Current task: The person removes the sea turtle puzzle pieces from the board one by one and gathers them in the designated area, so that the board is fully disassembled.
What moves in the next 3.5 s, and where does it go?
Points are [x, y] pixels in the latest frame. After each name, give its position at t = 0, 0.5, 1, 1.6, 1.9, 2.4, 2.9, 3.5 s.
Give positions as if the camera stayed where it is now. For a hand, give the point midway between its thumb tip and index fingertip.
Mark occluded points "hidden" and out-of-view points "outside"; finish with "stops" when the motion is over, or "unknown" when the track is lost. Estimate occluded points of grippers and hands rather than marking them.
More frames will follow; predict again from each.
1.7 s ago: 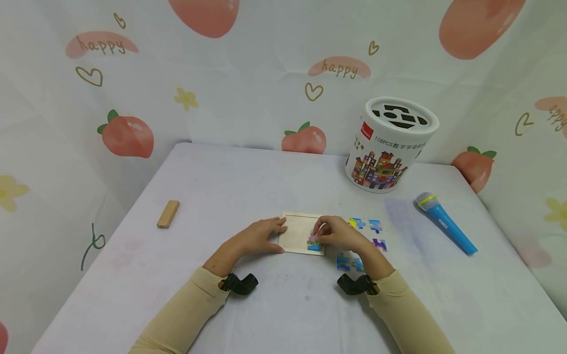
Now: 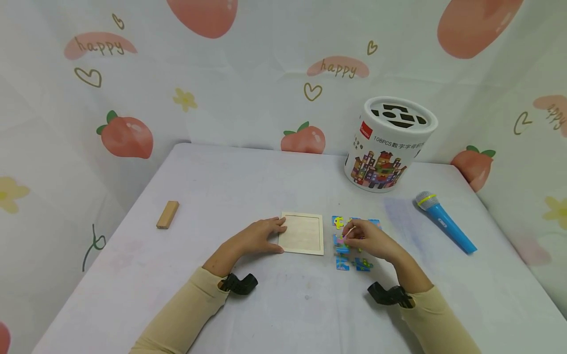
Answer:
pink and blue puzzle piece: [341, 246] [355, 250] [369, 255] [379, 260] [383, 262] stops
right hand: [342, 241] [355, 245] [367, 248] [380, 254] [383, 256] [383, 258] stops

